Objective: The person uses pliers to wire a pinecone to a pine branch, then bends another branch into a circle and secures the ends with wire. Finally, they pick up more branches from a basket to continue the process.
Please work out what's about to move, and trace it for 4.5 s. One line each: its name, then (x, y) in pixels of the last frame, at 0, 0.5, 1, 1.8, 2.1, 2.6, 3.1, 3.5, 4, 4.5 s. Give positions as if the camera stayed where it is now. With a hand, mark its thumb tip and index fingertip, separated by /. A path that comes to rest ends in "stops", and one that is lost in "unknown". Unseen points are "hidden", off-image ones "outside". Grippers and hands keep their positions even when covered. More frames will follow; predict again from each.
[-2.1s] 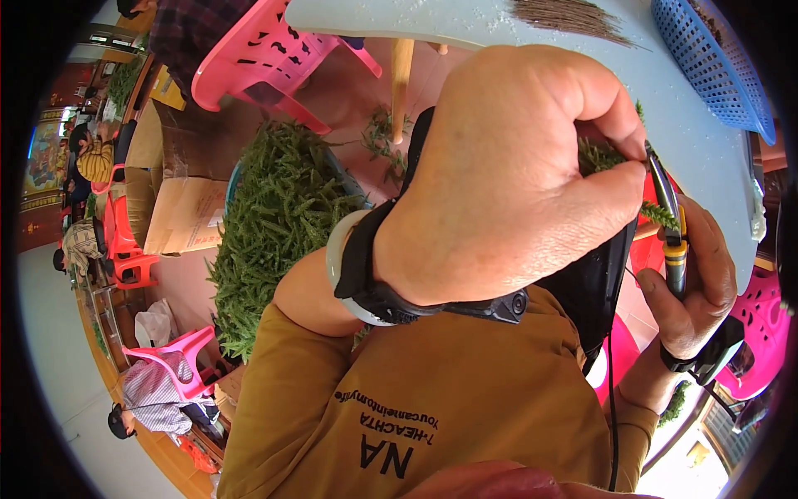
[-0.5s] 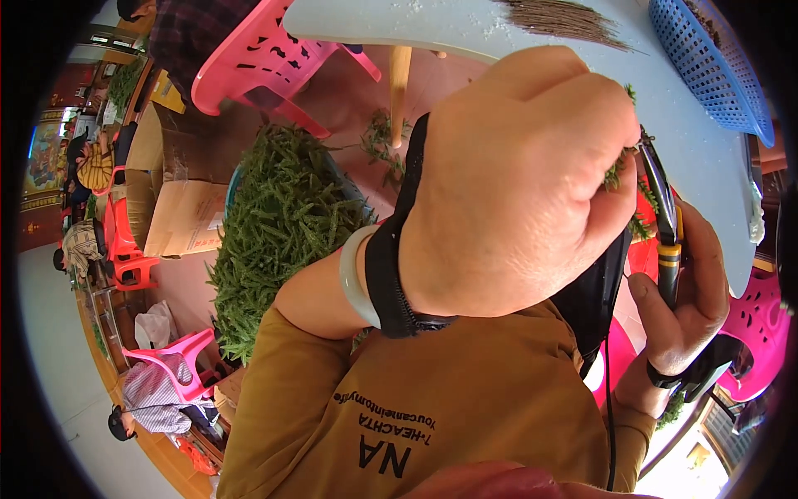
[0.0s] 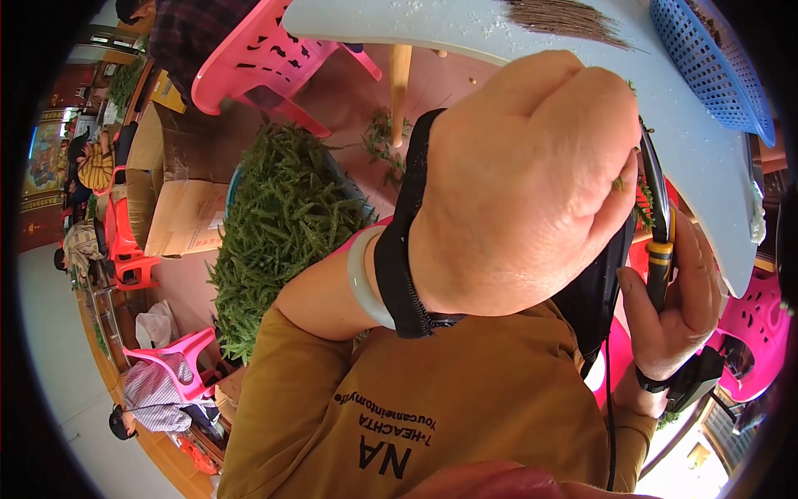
yellow and black needle-nose pliers: (661, 227) (659, 231) (677, 228) (670, 241) (674, 235) (663, 244) (655, 248) (660, 246) (658, 241) (672, 229)
green pine branch wreath with pinecone: (638, 193) (644, 203) (618, 186) (625, 112) (621, 101) (596, 87) (584, 93) (600, 93) (634, 115) (595, 147)
left hand: (599, 145)/(596, 144) (600, 148)/(601, 151) (618, 163)/(611, 142) (605, 164)/(608, 156) (598, 150)/(612, 151) (592, 143)/(623, 155) (615, 186)/(617, 167) (616, 175)/(618, 154) (618, 181)/(618, 160) (616, 164)/(614, 141)
right hand: (630, 271)/(673, 203) (627, 274)/(666, 210) (647, 291)/(675, 204) (637, 315)/(672, 219) (640, 302)/(678, 215) (631, 290)/(671, 210) (625, 279)/(664, 210) (631, 280)/(673, 208) (629, 282)/(671, 209) (653, 296)/(686, 204)

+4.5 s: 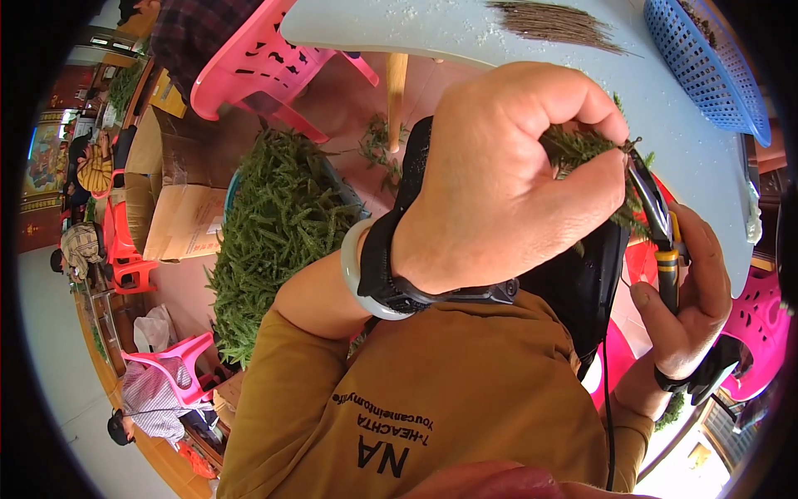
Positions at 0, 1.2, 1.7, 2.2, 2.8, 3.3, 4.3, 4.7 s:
yellow and black needle-nose pliers: (663, 231) (681, 242) (667, 275) (669, 239) (661, 243) (657, 237) (664, 243) (668, 265)
green pine branch wreath with pinecone: (583, 153) (603, 244) (614, 217) (617, 231) (604, 244) (600, 234) (649, 244) (634, 136)
left hand: (603, 169)/(602, 147) (639, 195)/(627, 149) (625, 172)/(622, 136) (638, 189)/(630, 126) (643, 213)/(635, 142) (628, 197)/(629, 130) (627, 202)/(659, 171) (616, 193)/(643, 184)
right hand: (646, 298)/(677, 207) (657, 320)/(674, 216) (643, 345)/(675, 240) (645, 308)/(660, 210) (634, 297)/(654, 216) (627, 290)/(654, 218) (638, 294)/(669, 204) (640, 298)/(669, 208)

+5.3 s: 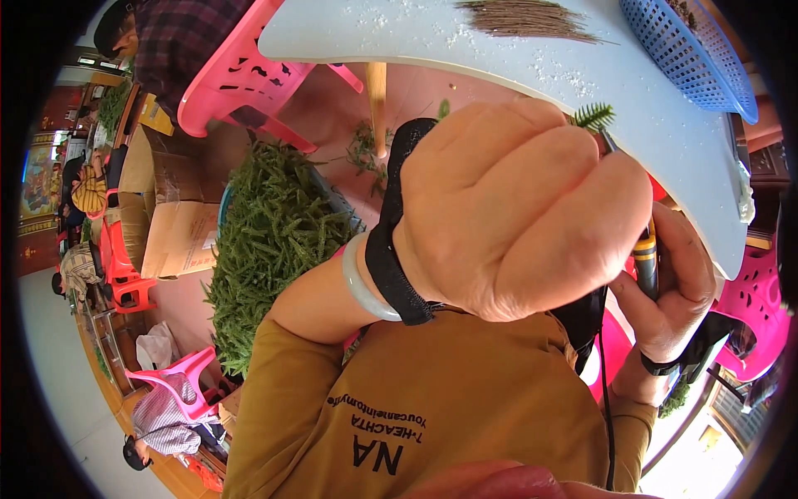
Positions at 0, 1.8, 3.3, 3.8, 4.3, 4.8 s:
yellow and black needle-nose pliers: (646, 243) (637, 223) (638, 215) (640, 219) (637, 222) (636, 225)
green pine branch wreath with pinecone: (590, 120) (573, 223) (541, 231) (544, 243) (542, 243) (540, 252)
left hand: (575, 163)/(607, 160) (604, 194)/(591, 98) (573, 154)/(580, 136) (588, 165)/(604, 166) (582, 166)/(608, 162) (589, 182)/(623, 181)
right hand: (614, 278)/(645, 202) (614, 273)/(638, 197) (616, 280)/(640, 188) (612, 266)/(643, 179) (608, 270)/(638, 184) (607, 256)/(640, 181)

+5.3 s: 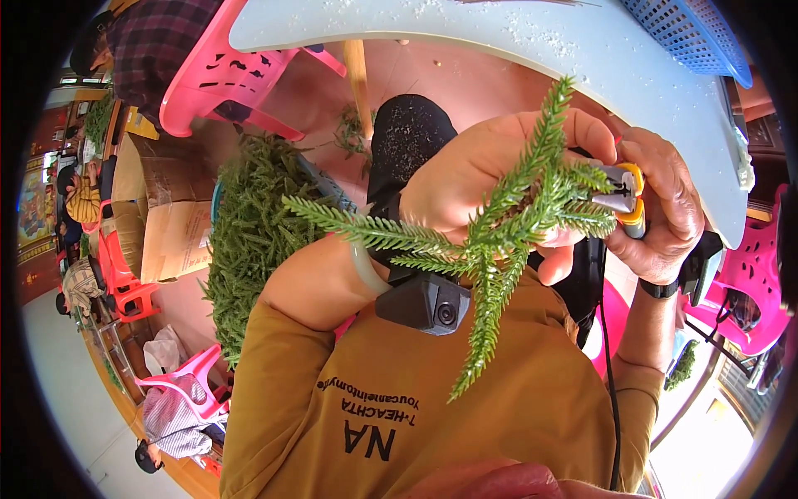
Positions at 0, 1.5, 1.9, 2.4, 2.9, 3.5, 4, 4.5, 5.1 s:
yellow and black needle-nose pliers: (626, 192) (620, 194) (660, 157) (638, 180) (658, 178) (681, 176) (650, 200) stops
green pine branch wreath with pinecone: (524, 218) (519, 212) (524, 201) (514, 197) (523, 209) (552, 147) (583, 157) (520, 55) (531, 52)
left hand: (567, 190)/(607, 152) (514, 251)/(599, 154) (556, 123)/(581, 116) (554, 108)/(583, 118) (564, 101)/(588, 110) (595, 160)/(563, 80) (568, 146)/(575, 104) (545, 119)/(598, 126) (549, 106)/(597, 91)
right hand: (594, 223)/(624, 148) (593, 222)/(623, 159) (617, 225)/(643, 137) (608, 224)/(633, 139) unknown

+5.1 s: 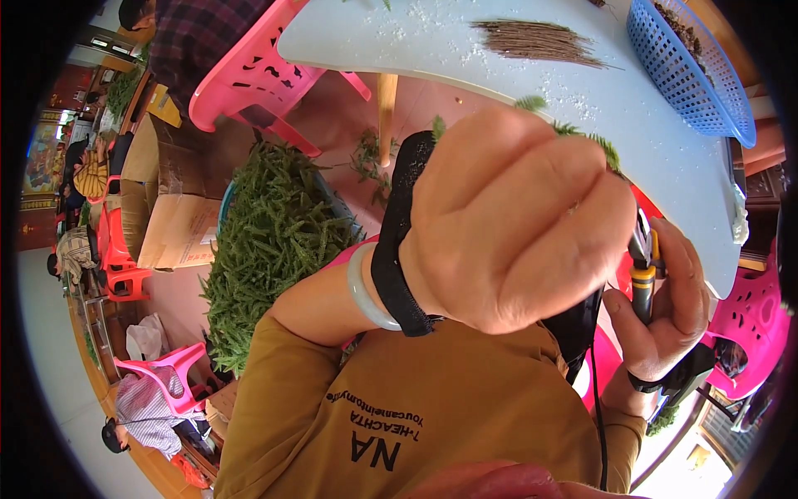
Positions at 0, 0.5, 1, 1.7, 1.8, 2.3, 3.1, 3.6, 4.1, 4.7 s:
yellow and black needle-nose pliers: (642, 259) (644, 257) (635, 276) (624, 265) (624, 261) (629, 245) (625, 244) (629, 244) (635, 250) (635, 247)
green pine branch wreath with pinecone: (569, 131) (585, 120) (557, 123) (546, 121) (547, 121) (560, 152) (535, 217) (539, 187) (554, 180) (551, 176)
left hand: (574, 175)/(616, 174) (579, 168)/(595, 152) (582, 172)/(607, 169) (569, 179)/(607, 165) (566, 179)/(605, 162) (600, 199)/(609, 98) (575, 186)/(591, 180) (576, 223)/(573, 141) (595, 226)/(598, 133) (585, 214)/(582, 141)
right hand: (616, 299)/(658, 222) (616, 315)/(658, 230) (602, 311)/(641, 228) (596, 299)/(631, 230) (596, 294)/(631, 228) (603, 280)/(636, 219) (601, 285)/(632, 220) (606, 291)/(637, 212) stops

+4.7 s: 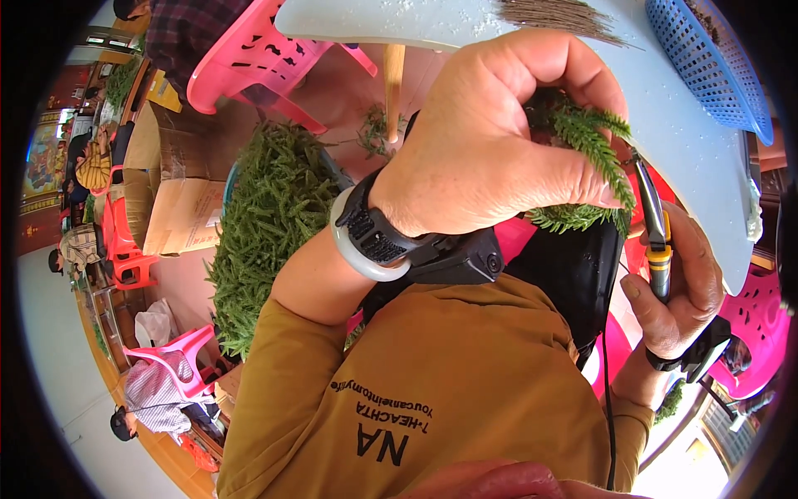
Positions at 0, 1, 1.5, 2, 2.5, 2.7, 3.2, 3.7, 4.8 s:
yellow and black needle-nose pliers: (657, 237) (654, 239) (662, 225) (654, 213) (667, 194) (663, 184) (632, 172) (648, 176) (686, 187)
green pine branch wreath with pinecone: (580, 156) (579, 159) (577, 167) (556, 132) (502, 91) (515, 54) outside outside hidden
left hand: (616, 201)/(615, 120) (618, 204)/(610, 122) (619, 204)/(614, 98) (532, 6)/(591, 52) outside/(538, 10) outside outside unknown
right hand: (627, 284)/(663, 205) (625, 278)/(662, 212) (633, 279)/(659, 199) (630, 267)/(657, 189) (647, 253)/(662, 172) (651, 246)/(657, 168) (625, 222)/(629, 166) (641, 223)/(643, 164) (677, 233)/(681, 173)

